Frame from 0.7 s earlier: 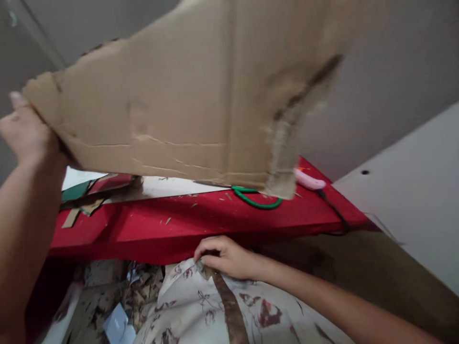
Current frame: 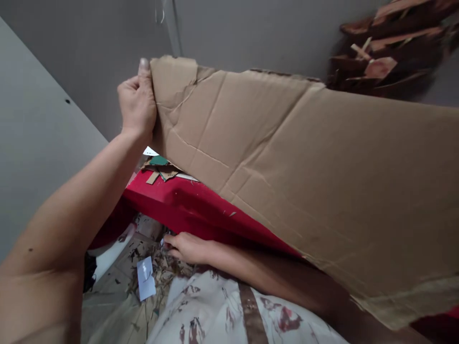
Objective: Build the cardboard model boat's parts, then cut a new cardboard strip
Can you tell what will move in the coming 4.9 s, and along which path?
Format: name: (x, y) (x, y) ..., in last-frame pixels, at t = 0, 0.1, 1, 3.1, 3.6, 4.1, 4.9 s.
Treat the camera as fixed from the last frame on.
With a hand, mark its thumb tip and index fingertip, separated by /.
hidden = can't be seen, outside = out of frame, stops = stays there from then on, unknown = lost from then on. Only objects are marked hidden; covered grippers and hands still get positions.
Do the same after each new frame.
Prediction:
long brown cardboard sheet: (301, 167) (299, 175) (327, 207) (317, 165) (266, 161) (268, 162) (272, 153)
left hand: (146, 53)/(151, 96) (152, 49)/(154, 96) (182, 35)/(193, 73) (277, 138)/(281, 143) (248, 123)/(249, 124) (232, 127)/(239, 129) (240, 127)/(246, 133)

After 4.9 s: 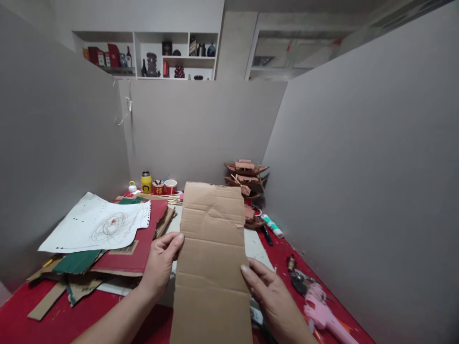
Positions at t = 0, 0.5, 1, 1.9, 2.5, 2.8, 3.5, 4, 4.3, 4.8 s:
long brown cardboard sheet: (212, 266) (224, 262) (225, 239) (190, 221) (169, 198) (172, 197) (170, 197) (174, 203) stops
pink hot glue gun: (324, 315) (324, 315) (324, 315) (324, 315) (324, 315) (324, 315) (318, 308) (363, 301) (374, 323) outside
right hand: (240, 267)/(228, 257) (254, 256)/(246, 245) (257, 257)/(251, 247) (231, 288)/(217, 299) (249, 305)/(233, 289) (337, 336)/(324, 332) (333, 331)/(318, 311) (375, 321)/(360, 295) outside/(385, 339) outside

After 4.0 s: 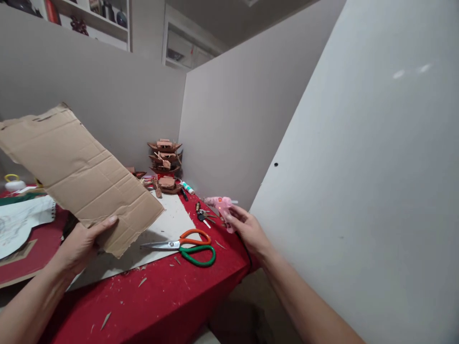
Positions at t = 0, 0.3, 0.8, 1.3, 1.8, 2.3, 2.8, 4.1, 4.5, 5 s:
long brown cardboard sheet: (82, 180) (84, 181) (85, 181) (89, 184) (91, 186) (91, 187) (90, 189) (108, 189) (104, 188) (99, 193)
pink hot glue gun: (223, 208) (224, 213) (225, 220) (233, 221) (229, 219) (229, 219) (202, 216) (203, 223) stops
left hand: (119, 217)/(116, 207) (118, 217)/(118, 209) (118, 218)/(117, 206) (120, 221)/(119, 209) (121, 223)/(119, 214) (121, 222)/(119, 215) (123, 226)/(121, 216) (130, 232)/(131, 218) (126, 229)/(125, 213) (112, 221)/(115, 208)
right hand: (225, 213)/(222, 206) (226, 220)/(226, 218) (230, 243)/(221, 224) (236, 240)/(230, 222) (234, 242)/(229, 220) (235, 243)/(228, 220) (212, 224)/(202, 216) (217, 259)/(213, 254) (204, 255)/(195, 246) (199, 254)/(193, 251)

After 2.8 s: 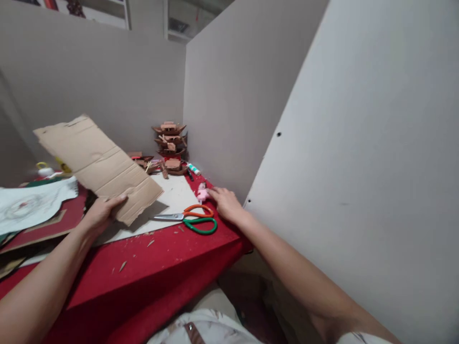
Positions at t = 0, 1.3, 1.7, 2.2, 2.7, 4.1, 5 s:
long brown cardboard sheet: (100, 168) (115, 168) (112, 167) (109, 173) (80, 162) (83, 158) (95, 164)
green and orange scissors: (184, 218) (184, 218) (184, 220) (185, 223) (187, 196) (172, 202) (172, 202)
left hand: (131, 199)/(129, 192) (137, 204)/(138, 193) (133, 201)/(133, 190) (121, 194)/(124, 186) (95, 184)/(97, 175) (100, 184)/(97, 177) (108, 188)/(107, 179)
right hand: (212, 200)/(203, 193) (215, 228)/(212, 224) (203, 224)/(195, 217) (200, 224)/(194, 222) (180, 204)/(178, 207) (165, 206)/(171, 212) (165, 203)/(172, 212)

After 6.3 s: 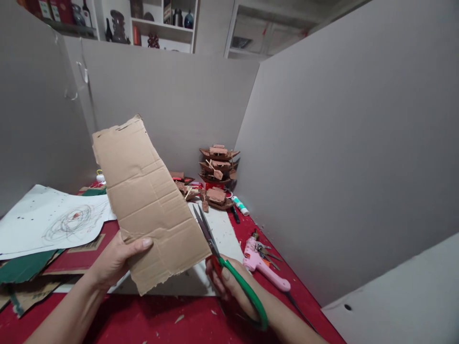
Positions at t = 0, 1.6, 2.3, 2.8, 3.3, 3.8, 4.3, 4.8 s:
long brown cardboard sheet: (148, 204) (156, 218) (161, 224) (162, 225) (169, 231) (168, 234) (169, 235) (164, 241)
left hand: (151, 240)/(154, 216) (158, 238)/(159, 220) (157, 240)/(159, 222) (162, 241)/(163, 223) (166, 247)/(166, 225) (165, 245)/(164, 225) (165, 247)/(167, 226) (155, 235)/(151, 216)

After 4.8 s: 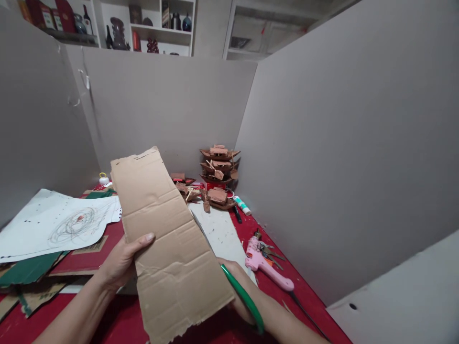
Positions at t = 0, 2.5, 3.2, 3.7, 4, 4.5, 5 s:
long brown cardboard sheet: (165, 242) (177, 248) (182, 253) (187, 258) (186, 258) (183, 252) (200, 238)
green and orange scissors: (222, 267) (224, 264) (225, 262) (228, 260) (228, 255) (227, 246) (250, 239)
left hand: (156, 235)/(153, 217) (168, 246)/(165, 227) (170, 250)/(170, 230) (175, 264)/(177, 238) (175, 263)/(177, 237) (173, 250)/(172, 232) (181, 267)/(191, 260)
right hand: (206, 281)/(196, 277) (208, 268)/(198, 270) (208, 273)/(200, 268) (211, 260)/(203, 268) unknown

